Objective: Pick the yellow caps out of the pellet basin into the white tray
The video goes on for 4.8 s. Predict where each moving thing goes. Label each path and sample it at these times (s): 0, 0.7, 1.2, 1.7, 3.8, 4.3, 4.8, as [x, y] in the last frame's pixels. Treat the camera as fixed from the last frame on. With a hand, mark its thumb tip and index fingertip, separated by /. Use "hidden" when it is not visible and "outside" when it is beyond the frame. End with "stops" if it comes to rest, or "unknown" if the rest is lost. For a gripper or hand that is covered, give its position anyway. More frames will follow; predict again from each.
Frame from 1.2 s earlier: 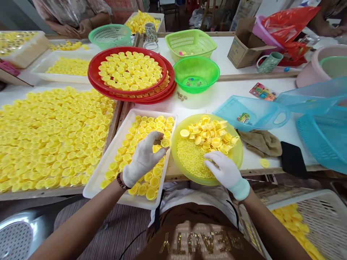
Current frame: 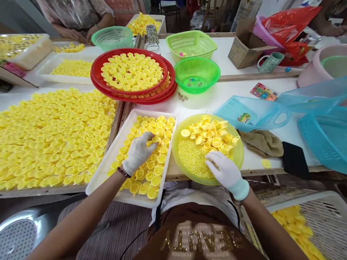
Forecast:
yellow plastic cap: hidden hidden hidden hidden hidden [195, 128] [191, 148]
left hand: [157, 142]/[153, 137] [165, 137]/[166, 132] [187, 140]/[191, 139] [191, 152]/[192, 147] unknown
right hand: [208, 161]/[204, 160] [206, 165]/[204, 161] [202, 167]/[200, 164] [201, 154]/[198, 154] [207, 163]/[204, 163] [198, 167]/[199, 158] [205, 162]/[200, 163]

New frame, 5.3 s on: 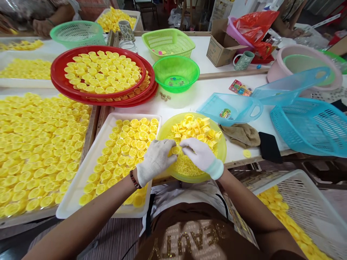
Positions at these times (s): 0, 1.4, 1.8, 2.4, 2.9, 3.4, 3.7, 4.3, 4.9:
yellow plastic cap: [176, 150] [127, 131] [132, 130] hidden hidden hidden hidden hidden hidden
yellow plastic cap: hidden hidden hidden [176, 136] [178, 150] [183, 152] [183, 151] [186, 152] [186, 152]
left hand: [174, 153]/[173, 148] [131, 132]/[129, 132] [134, 133]/[135, 125] [176, 138]/[176, 137] [175, 155]/[176, 147] [181, 156]/[181, 147] [182, 155]/[182, 150] [186, 157]/[185, 154] [184, 158]/[183, 156]
right hand: [184, 149]/[178, 148] [193, 161]/[188, 161] [188, 165]/[186, 157] [187, 164]/[185, 164] [184, 152]/[181, 151] [194, 152]/[191, 153] [189, 150]/[183, 147] [187, 156]/[187, 150] [187, 155]/[186, 151]

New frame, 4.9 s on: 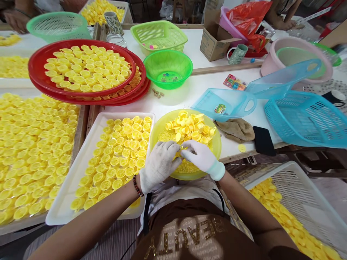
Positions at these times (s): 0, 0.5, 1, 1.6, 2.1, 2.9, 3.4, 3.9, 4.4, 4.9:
yellow plastic cap: [181, 150] [180, 153] [129, 138] [115, 142] hidden hidden hidden hidden hidden hidden
yellow plastic cap: hidden hidden hidden hidden hidden [161, 146] [168, 145] [172, 150] [114, 150] hidden
left hand: [178, 156]/[178, 154] [180, 157]/[178, 154] [131, 143]/[131, 138] [119, 143]/[119, 136] [164, 127]/[169, 128] [160, 150]/[159, 143] [167, 149]/[167, 143] [172, 154]/[171, 147] [117, 151]/[114, 150] [122, 146]/[120, 140]
right hand: [182, 153]/[181, 149] [183, 152]/[185, 154] [189, 159]/[187, 156] [185, 160]/[183, 158] [181, 167]/[179, 163] [168, 146]/[164, 146] [183, 151]/[179, 152] [183, 149]/[179, 148] [184, 163]/[181, 162] [180, 164]/[181, 153]

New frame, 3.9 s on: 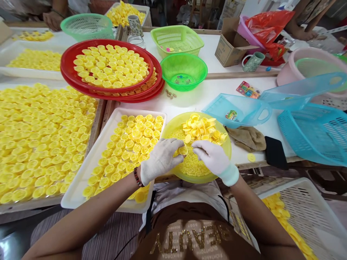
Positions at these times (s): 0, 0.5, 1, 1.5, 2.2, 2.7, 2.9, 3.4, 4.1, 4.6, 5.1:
yellow plastic cap: [183, 150] [128, 144] hidden hidden hidden hidden hidden hidden hidden hidden hidden
yellow plastic cap: hidden hidden hidden [189, 134] [181, 144] [183, 150] [164, 149] [141, 152] hidden hidden hidden
yellow plastic cap: hidden hidden hidden hidden hidden hidden hidden hidden [188, 143] [184, 151] [185, 149]
left hand: [183, 154]/[182, 148] [131, 145]/[128, 144] [137, 141]/[134, 135] [186, 137]/[189, 135] [180, 148]/[182, 142] [184, 154]/[183, 147] [164, 153]/[163, 147] [141, 155]/[139, 151] [185, 144]/[186, 144] [178, 152]/[179, 151] [181, 154]/[181, 145]
right hand: [195, 151]/[190, 149] [193, 164]/[190, 164] [189, 165]/[190, 155] [194, 163]/[190, 163] [185, 145]/[181, 141] [190, 168]/[192, 164] [190, 168]/[191, 166] [190, 168]/[191, 167] [185, 169]/[190, 161] [191, 162]/[189, 160] [194, 151]/[189, 149]

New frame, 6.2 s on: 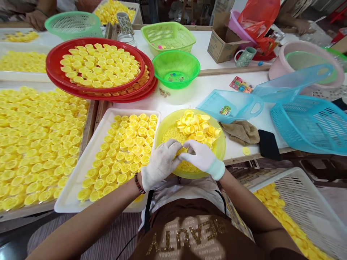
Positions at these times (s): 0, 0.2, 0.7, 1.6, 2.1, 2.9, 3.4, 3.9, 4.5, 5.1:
yellow plastic cap: [181, 152] [180, 152] [114, 157] hidden hidden hidden hidden hidden hidden hidden
yellow plastic cap: hidden hidden hidden [191, 131] [179, 148] [177, 155] [128, 168] hidden hidden hidden
yellow plastic cap: hidden hidden hidden hidden hidden hidden hidden hidden [180, 134] [176, 146]
left hand: [181, 154]/[180, 151] [177, 154]/[178, 151] [120, 160]/[117, 155] [188, 134]/[190, 130] [178, 151]/[178, 146] [174, 159]/[173, 152] [131, 170]/[128, 167] [147, 154]/[145, 148] [178, 136]/[178, 139] [174, 150]/[174, 143]
right hand: [181, 155]/[183, 149] [190, 152]/[184, 150] [189, 158]/[186, 155] [185, 163]/[183, 157] [187, 152]/[183, 151] [187, 153]/[187, 151] [188, 162]/[188, 161] [183, 166]/[188, 159] [190, 160]/[186, 160] [188, 148]/[184, 149]

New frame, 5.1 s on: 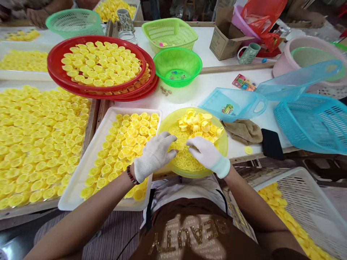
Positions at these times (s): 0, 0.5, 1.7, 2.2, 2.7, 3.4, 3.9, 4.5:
yellow plastic cap: hidden hidden hidden [191, 138] [172, 144] [184, 150] [184, 152] [115, 165]
left hand: [176, 150]/[175, 142] [181, 151]/[181, 145] [153, 149]/[153, 143] [190, 140]/[188, 142] [172, 149]/[171, 142] [183, 154]/[183, 148] [184, 156]/[183, 151] [123, 170]/[117, 163]
right hand: [189, 148]/[185, 148] [190, 153]/[189, 153] [179, 165]/[184, 158] [190, 161]/[185, 160] [179, 145]/[176, 145] [185, 150]/[187, 146] [186, 151]/[186, 150] [192, 155]/[189, 152]

